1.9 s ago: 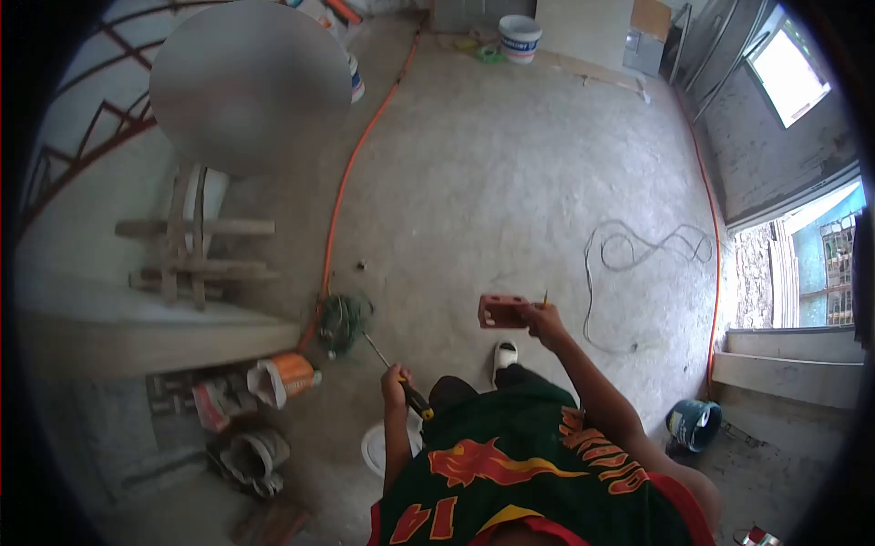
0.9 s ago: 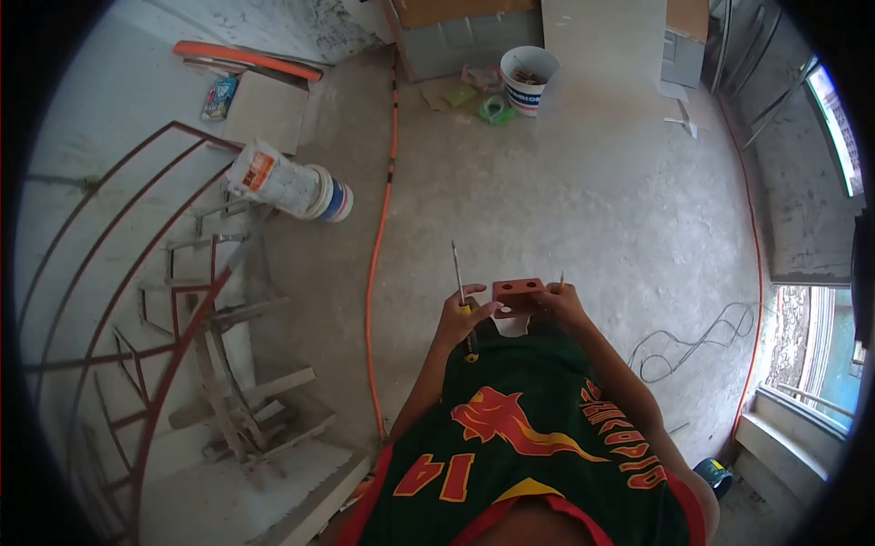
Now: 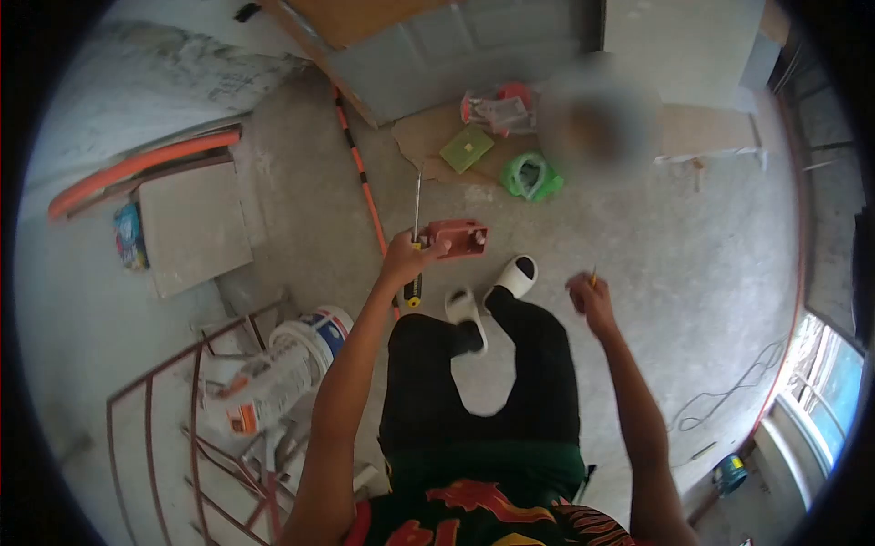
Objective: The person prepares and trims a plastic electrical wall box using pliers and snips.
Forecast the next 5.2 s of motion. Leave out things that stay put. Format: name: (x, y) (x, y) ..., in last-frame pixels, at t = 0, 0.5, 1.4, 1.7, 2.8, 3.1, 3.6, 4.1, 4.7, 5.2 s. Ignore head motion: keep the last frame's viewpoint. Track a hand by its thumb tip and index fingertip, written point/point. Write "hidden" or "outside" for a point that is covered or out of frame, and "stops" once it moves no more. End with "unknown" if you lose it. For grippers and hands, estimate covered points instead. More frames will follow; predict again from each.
orange plastic electrical box: (457, 238) (486, 187) stops
black and yellow screwdriver: (414, 251) (461, 189) (495, 222) (505, 227) stops
short yellow pencil: (593, 278) (509, 147) (528, 217) (543, 219) hidden hidden hidden hidden (483, 147) (483, 147)
small black screws: hidden hidden hidden (492, 216) hidden hidden hidden (464, 152) stops
left hand: (448, 244)/(435, 241) (478, 185)/(472, 184) (504, 223)/(496, 217) (496, 198)/(504, 211) (487, 221)/(493, 218) (482, 191)/(486, 186) (465, 154)/(469, 150) (456, 160)/(453, 149) (463, 154)/(460, 146) (456, 159)/(454, 152)
right hand: (577, 282)/(571, 291) (502, 148)/(504, 159) (526, 219)/(529, 221) (537, 219)/(537, 224) (547, 230)/(546, 226) (543, 220)/(543, 217) (521, 204)/(520, 199) (476, 157)/(474, 153) (544, 167)/(543, 162) (606, 129)/(605, 125)

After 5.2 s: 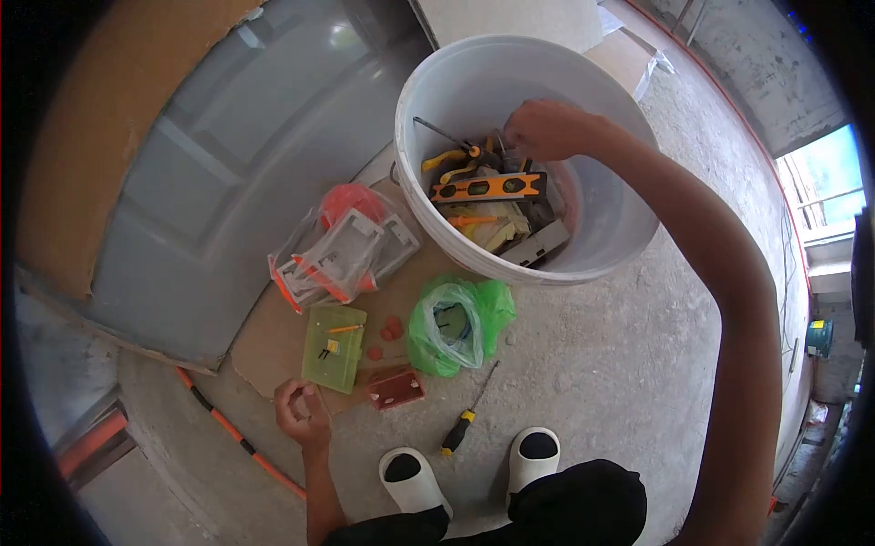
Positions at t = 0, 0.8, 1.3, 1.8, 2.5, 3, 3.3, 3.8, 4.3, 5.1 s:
orange plastic electrical box: (396, 389) (396, 389) (396, 389) (396, 389) (396, 389) (396, 389) (396, 389) (396, 389) (396, 389) (459, 450)
yellow-handled combination pliers: (450, 164) (466, 156) (819, 371) (572, 384) stops
yellow and black diagonal cutting pliers: hidden hidden (528, 175) (528, 175) (537, 164) (541, 158) (549, 109) (778, 204) (523, 416) (513, 401)
left hand: (308, 390)/(295, 381) (309, 395)/(296, 388) (310, 395)/(299, 388) (314, 403)/(307, 397) (299, 423)/(293, 420) (311, 428)/(305, 425) (321, 432)/(316, 428) (361, 467)/(353, 454) (517, 457)/(522, 408) (458, 468)/(472, 428)
right hand: (529, 144)/(519, 139) (480, 180)/(454, 145) (817, 294)/(843, 250) (545, 399)/(551, 373) (548, 172)/(543, 172) (560, 145)/(549, 135) (587, 95)/(593, 82) (703, 250)/(692, 193) (532, 458)/(525, 428) (502, 465)/(497, 431)

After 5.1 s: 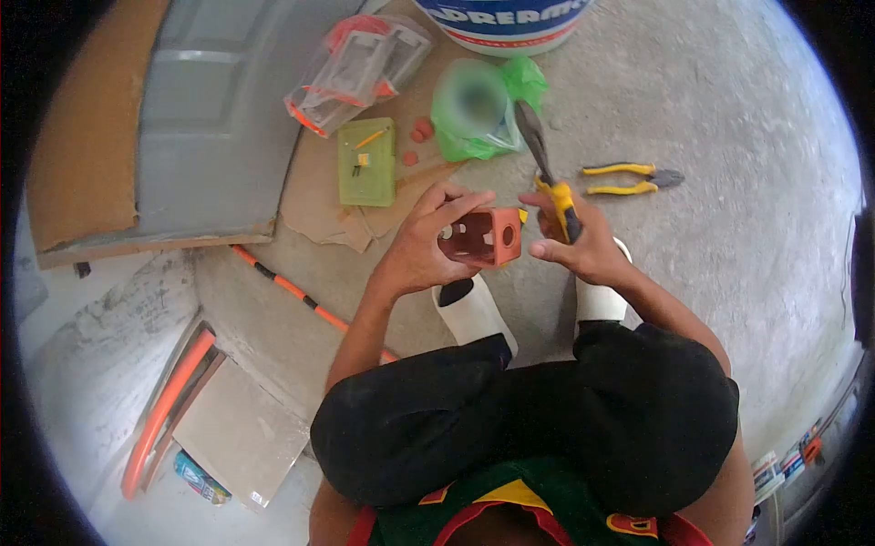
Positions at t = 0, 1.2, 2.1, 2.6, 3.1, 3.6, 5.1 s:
orange plastic electrical box: (481, 236) (640, 112) (646, 138) (645, 147) (644, 152) (637, 157) (643, 174)
yellow and black diagonal cutting pliers: (550, 180) (662, 236) (661, 236) (670, 236) (671, 239) (682, 236) (701, 230)
left hand: (483, 261)/(486, 198) (655, 168)/(644, 72) (579, 244)/(633, 49) (601, 248)/(635, 59) (584, 263)/(650, 70) (637, 242)/(631, 77) (651, 263)/(645, 96)
right hand: (532, 251)/(526, 210) (649, 284)/(642, 252) (651, 301)/(632, 252) (654, 301)/(635, 251) (653, 307)/(631, 268) (663, 301)/(638, 273) (668, 305)/(643, 275)

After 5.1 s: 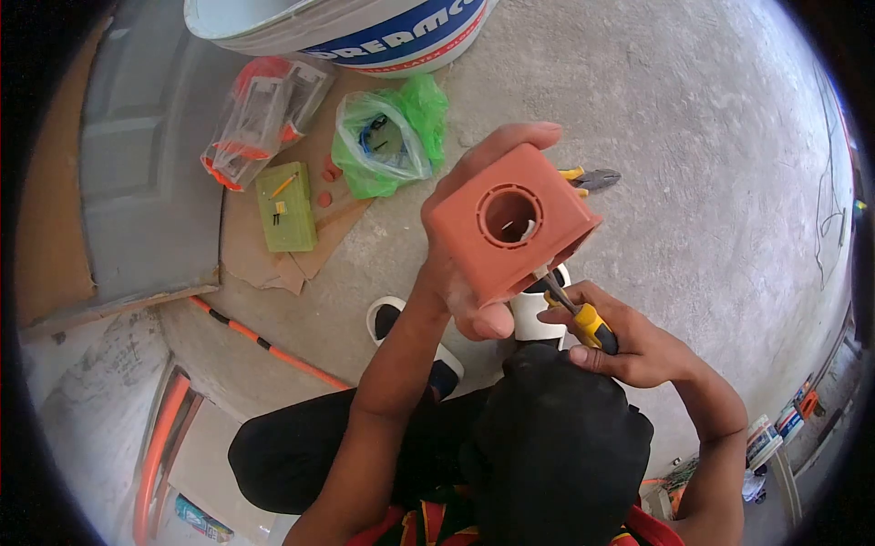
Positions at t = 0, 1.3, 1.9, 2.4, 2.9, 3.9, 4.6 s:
orange plastic electrical box: (513, 222) (517, 229) (463, 194) (466, 210) (466, 148) hidden hidden
yellow and black diagonal cutting pliers: (571, 308) (556, 300) (563, 295) (572, 269) (546, 191) (636, 182) (636, 182)
left hand: (477, 371)/(511, 119) (512, 354)/(512, 136) (474, 308)/(417, 96) (494, 381)/(426, 100) (447, 120)/(447, 113) unknown
right hand: (571, 357)/(547, 319) (569, 354)/(536, 305) (577, 342)/(569, 296) (563, 304)/(563, 297) (562, 233)/(559, 205) outside/(683, 543) unknown

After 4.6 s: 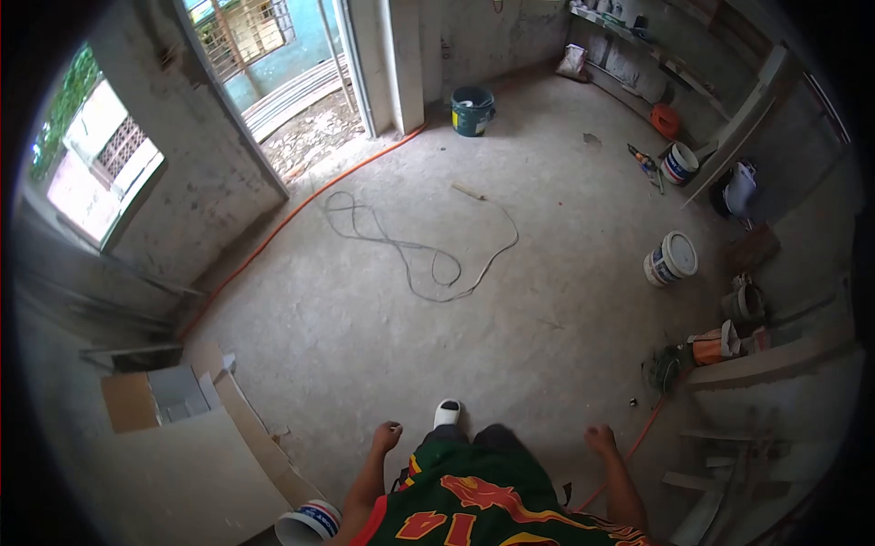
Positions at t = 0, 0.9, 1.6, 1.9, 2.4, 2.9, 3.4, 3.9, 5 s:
yellow-handled tin snips: hidden hidden hidden hidden hidden (484, 89) (549, 153) (593, 307) outside
left hand: (402, 425)/(399, 424) (501, 183)/(497, 190) (483, 100)/(482, 106) (499, 96)/(501, 102) (515, 99)/(518, 105) (539, 119)/(538, 125) (550, 154)/(543, 156) (594, 293)/(588, 296) outside
right hand: (584, 433)/(588, 432) (595, 112)/(596, 115) (483, 98)/(483, 99) (480, 119)/(481, 120) (477, 107)/(479, 107) (492, 86)/(494, 84) (546, 123)/(552, 138) (608, 276)/(607, 275) outside

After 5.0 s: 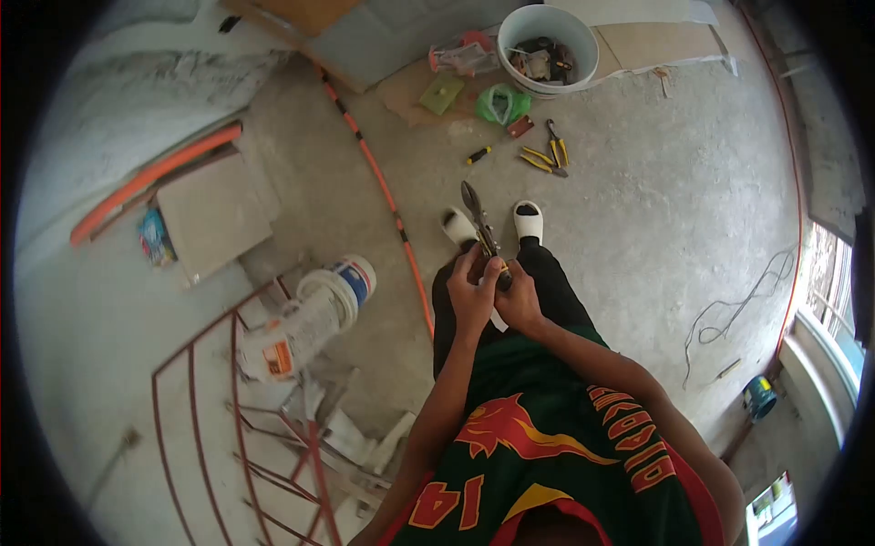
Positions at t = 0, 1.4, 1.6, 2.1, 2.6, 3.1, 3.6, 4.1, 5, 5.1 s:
yellow-handled tin snips: (485, 235) (516, 139) (523, 145) (520, 144) (526, 149) (524, 152) (531, 150) (520, 148) (517, 145) (513, 143)
left hand: (497, 255)/(478, 238) (514, 141)/(510, 138) (518, 151)/(513, 140) (516, 153)/(514, 140) (514, 143)/(518, 151) (514, 148)/(515, 156) (519, 160)/(520, 141) (518, 159)/(511, 143) (514, 156)/(520, 152) (516, 156)/(519, 152)
right hand: (488, 274)/(499, 266) (501, 152)/(503, 151) (506, 156)/(509, 152) (501, 152)/(506, 147) (504, 156)/(505, 155) (503, 160)/(506, 156) (515, 160)/(515, 156) (503, 154)/(510, 152) (515, 161)/(510, 164) (527, 166)/(524, 168)

